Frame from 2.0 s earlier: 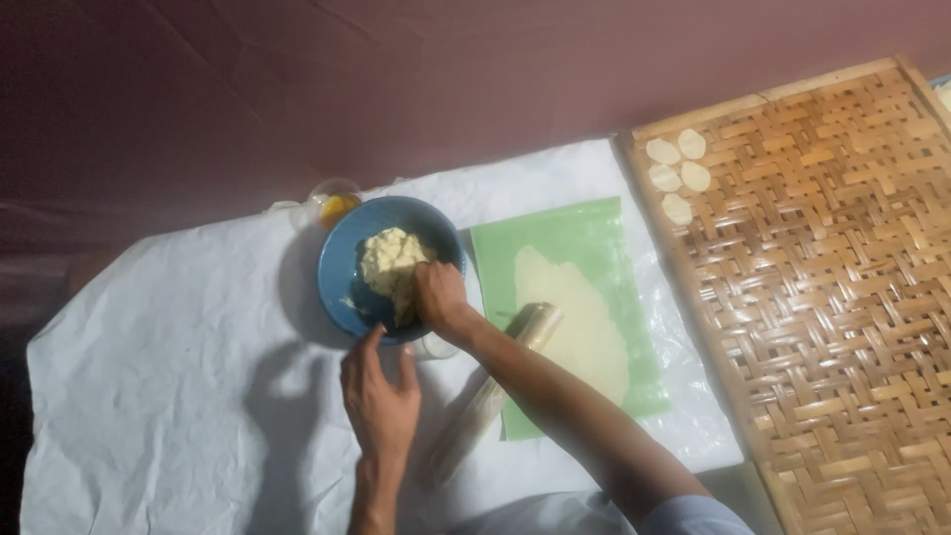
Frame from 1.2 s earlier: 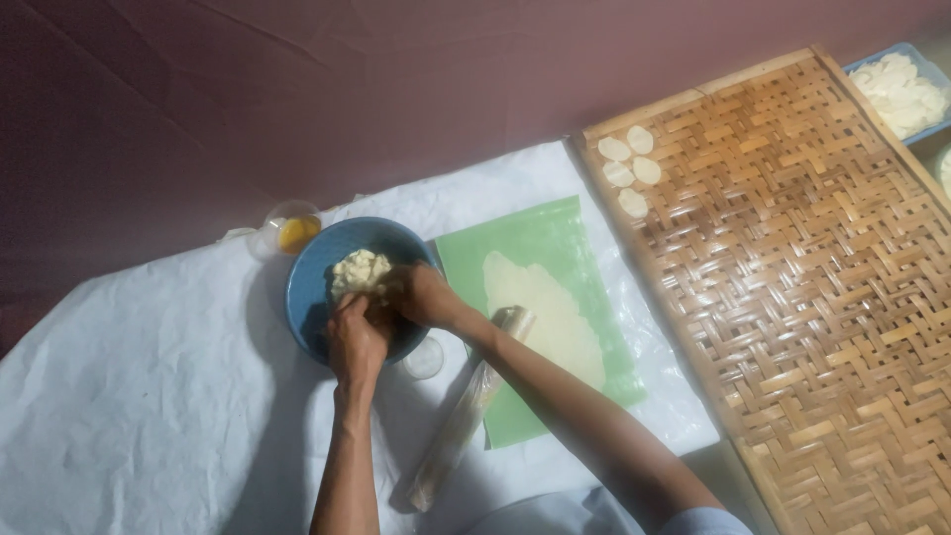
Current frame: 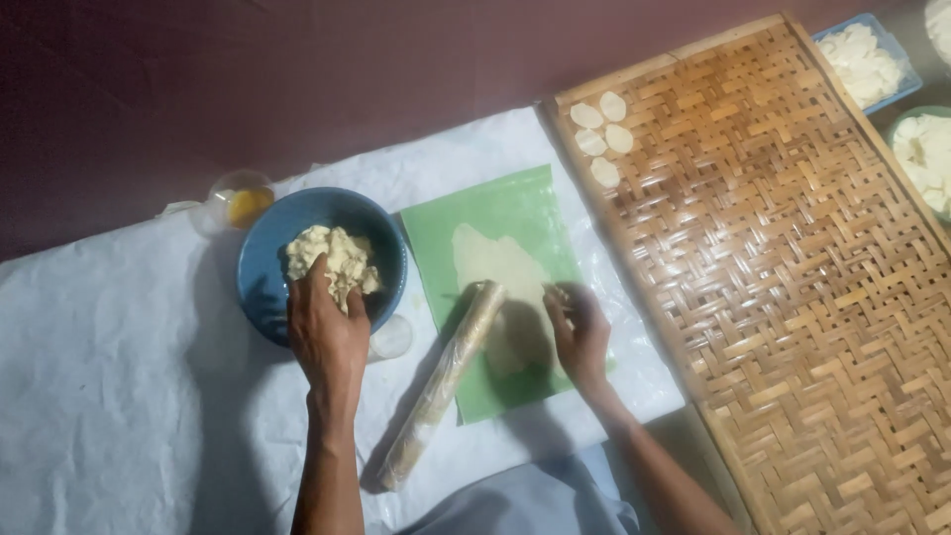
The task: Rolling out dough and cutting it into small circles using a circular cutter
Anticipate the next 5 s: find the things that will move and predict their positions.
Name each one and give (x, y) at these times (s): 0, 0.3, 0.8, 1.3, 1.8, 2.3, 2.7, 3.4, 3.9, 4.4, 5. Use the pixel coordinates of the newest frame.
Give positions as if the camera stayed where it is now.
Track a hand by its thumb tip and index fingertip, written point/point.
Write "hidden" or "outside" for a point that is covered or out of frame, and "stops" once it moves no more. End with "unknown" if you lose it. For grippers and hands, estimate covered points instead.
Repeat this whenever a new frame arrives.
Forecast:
plastic-wrapped rolling pin: (441, 385) (449, 366) (452, 352) (489, 363) (483, 340) (465, 326) (465, 324) (466, 353) (472, 354) (471, 355) (486, 367)
green plastic mat: (498, 291) (498, 291) (498, 291) (506, 274) (512, 278) (522, 273) (509, 269) stops
small piece of dough: (559, 302) (553, 344) (500, 362) (465, 342) stops
left hand: (367, 291)/(340, 257) (465, 375)/(444, 346) (471, 368)/(446, 350) (504, 380)/(488, 349) (501, 351)/(492, 314) (474, 342)/(461, 304) (464, 335)/(465, 316) (446, 352)/(439, 349) (464, 352)/(437, 327) (464, 344)/(417, 319) (493, 357)/(452, 326)
right hand: (547, 293)/(556, 279) (549, 355)/(559, 329) (511, 370)/(510, 359) (547, 370)/(570, 344) (569, 361)/(600, 343) (578, 373)/(571, 369) (478, 262)/(494, 226) (494, 314)/(486, 274) (473, 291)/(489, 236) (457, 286)/(475, 237) (494, 308)/(508, 258)

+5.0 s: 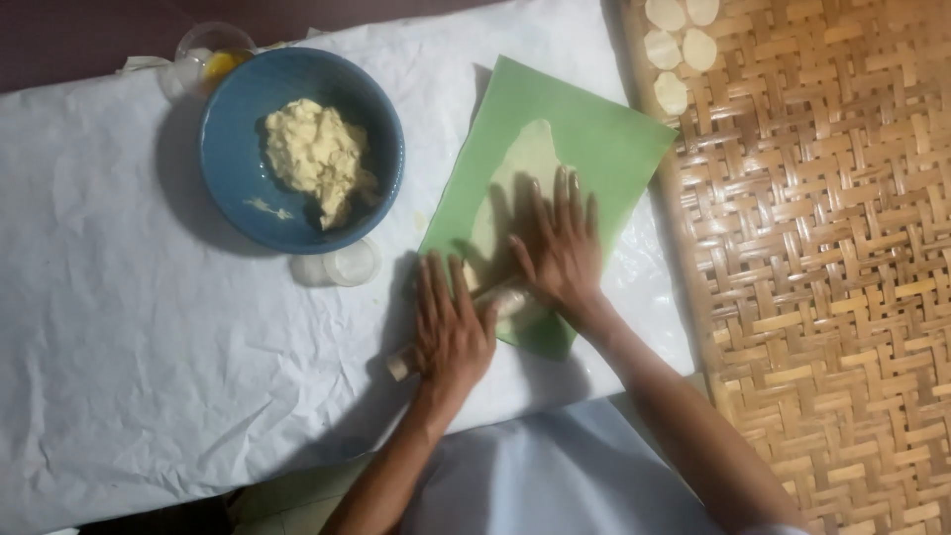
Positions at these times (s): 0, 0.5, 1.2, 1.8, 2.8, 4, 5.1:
plastic-wrapped rolling pin: (487, 311) (490, 317) (511, 332) (464, 323) (502, 289) (499, 233) (510, 266)
green plastic mat: (535, 205) (535, 205) (536, 227) (569, 257) (602, 305) stops
flattened dough sheet: (520, 215) (520, 215) (530, 234) (556, 267) (578, 303) stops
left hand: (497, 299)/(454, 258) (505, 314)/(464, 274) (507, 351)/(495, 314) (469, 351)/(444, 318) (509, 281)/(484, 240) (503, 164)/(453, 120) (523, 242)/(484, 194)
right hand: (506, 242)/(532, 184) (518, 265)/(542, 205) (627, 175)/(670, 139) (726, 254)/(721, 269) (559, 264)/(575, 218) (544, 147)/(584, 99) (559, 222)/(583, 172)

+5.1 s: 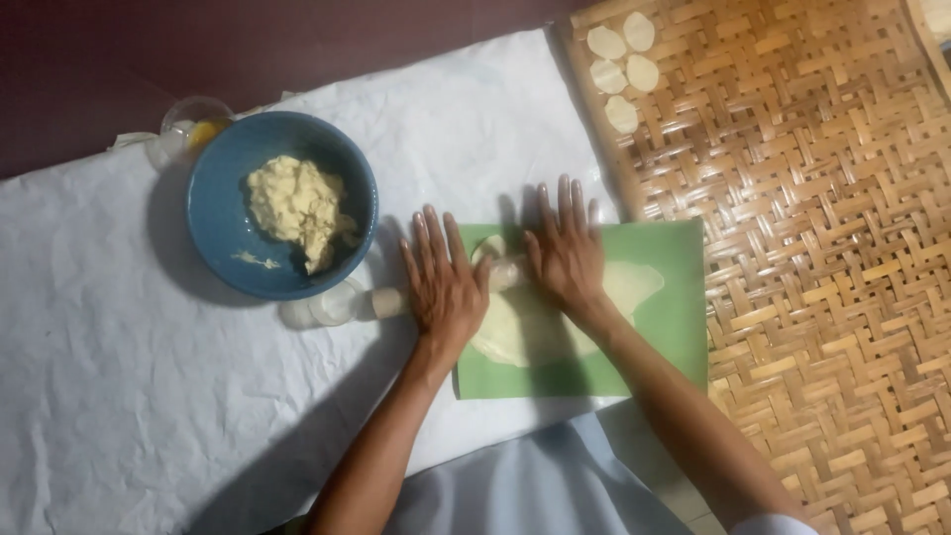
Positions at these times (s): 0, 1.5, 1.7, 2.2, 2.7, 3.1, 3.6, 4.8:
plastic-wrapped rolling pin: (483, 279) (479, 284) (463, 295) (488, 339) (475, 293) (483, 314) (478, 292) (482, 248)
green plastic mat: (580, 309) (579, 300) (569, 285) (558, 280) (558, 280) (558, 280) (558, 280) (547, 290)
flattened dough sheet: (553, 312) (553, 302) (541, 297) (521, 287) (521, 287) (521, 287) (521, 287) (535, 301)
left hand: (492, 256)/(450, 214) (487, 309)/(465, 276) (469, 326)/(447, 288) (481, 360)/(484, 323) (470, 264)/(437, 225) (496, 313)/(458, 273) (485, 269)/(438, 228) (490, 277)/(461, 249)
right hand: (526, 234)/(542, 186) (697, 223)/(695, 225) (641, 169)/(628, 168) (546, 314)/(548, 271) (512, 240)/(519, 195) (526, 292)/(544, 239) (510, 247)/(528, 195) (662, 228)/(661, 229)

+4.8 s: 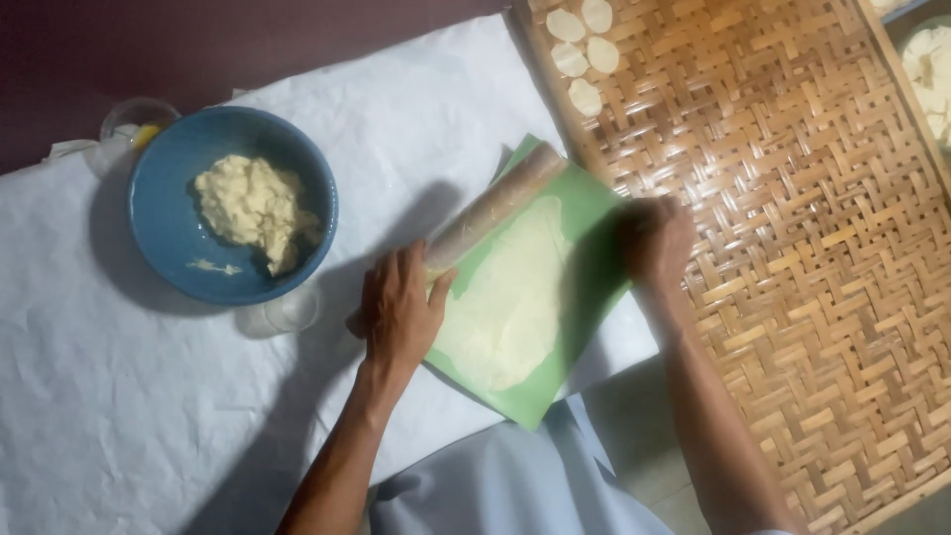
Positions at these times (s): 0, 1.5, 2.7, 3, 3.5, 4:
plastic-wrapped rolling pin: (450, 244) (444, 248) (458, 258) (451, 260) (473, 308) (454, 315)
green plastic mat: (520, 282) (498, 233) (498, 233) (498, 233) (498, 233) (503, 254)
flattened dough sheet: (508, 294) (464, 231) (464, 231) (464, 231) (464, 231) (471, 250)
left hand: (460, 273)/(428, 247) (434, 230)/(399, 188) (431, 293)/(429, 258) (432, 227)/(398, 208) (474, 341)/(444, 297) (440, 345)/(427, 308)
right hand: (631, 213)/(630, 214) (483, 198)/(513, 134) (518, 192)/(535, 160) (495, 200)/(518, 139) (542, 295)/(558, 247) (622, 282)/(631, 279)

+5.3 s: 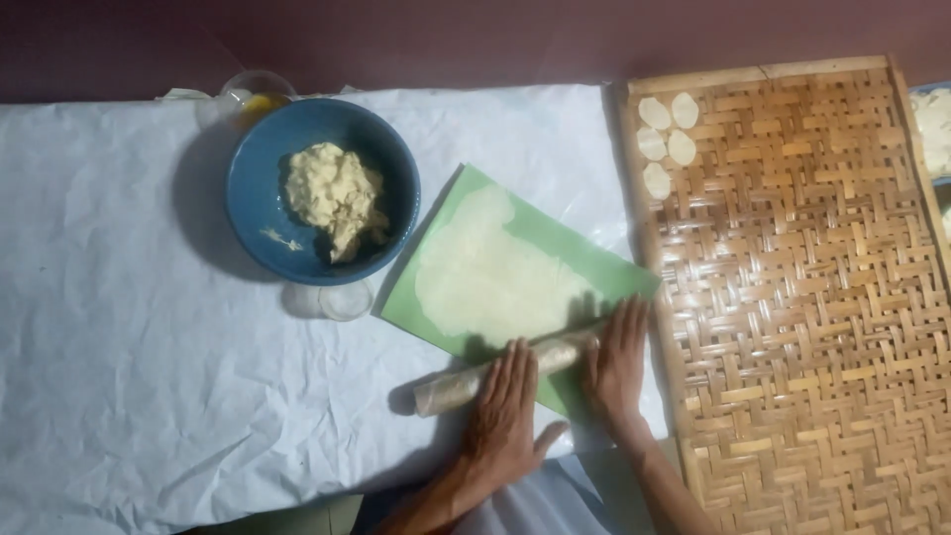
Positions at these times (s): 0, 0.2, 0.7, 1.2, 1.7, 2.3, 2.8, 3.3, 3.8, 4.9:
plastic-wrapped rolling pin: (523, 363) (529, 373) (345, 339) (312, 365) (336, 370) stops
green plastic mat: (510, 290) (510, 290) (535, 297) (521, 286) (532, 290) (525, 294) (548, 258) (551, 246) (554, 229) (554, 229)
flattened dough sheet: (495, 279) (495, 279) (516, 287) (504, 297) (520, 308) (508, 312) (537, 278) (548, 264) (551, 245) (551, 245)
clear plastic cup cutter: (340, 299) (340, 299) (340, 299) (340, 299) (372, 318) (592, 363) (611, 287) (580, 332) (525, 318) (510, 311)
left hand: (565, 419)/(530, 352) (510, 399)/(532, 356) (377, 360)/(332, 339) (335, 356)/(282, 346) (361, 372)/(301, 354) (445, 334)/(401, 305) (482, 308)/(464, 294) (523, 366)/(468, 313) (519, 351)/(452, 311) (512, 340)/(460, 307)
right hand: (591, 345)/(623, 304) (626, 370)/(658, 338) (641, 367)/(642, 355) (628, 214)/(631, 216) (382, 330)/(370, 309) (578, 350)/(601, 335) (613, 291)/(625, 290) (565, 359)/(605, 307) (517, 355)/(534, 289) (500, 337)/(517, 284)

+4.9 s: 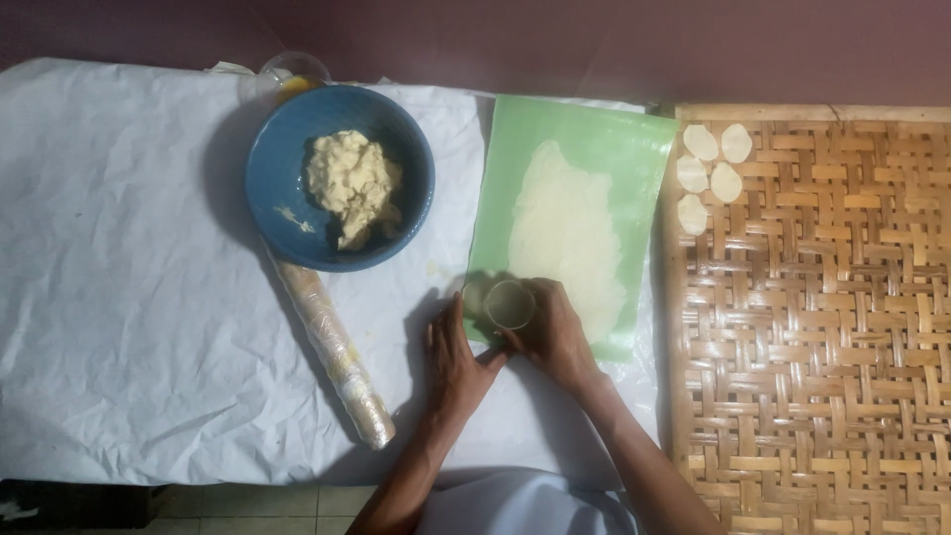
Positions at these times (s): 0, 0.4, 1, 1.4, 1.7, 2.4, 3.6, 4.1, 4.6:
clear plastic cup cutter: (508, 306) (507, 306) (507, 304) (507, 309) (506, 305) (505, 303) (501, 304) (504, 297) (567, 279)
right hand: (495, 332)/(520, 279) (481, 327)/(512, 260) (521, 311)/(507, 281) (517, 308)/(501, 288) (514, 304)/(501, 284) (520, 308)/(504, 284) (517, 309)/(500, 286) (518, 311)/(507, 283) (549, 286)/(587, 256)

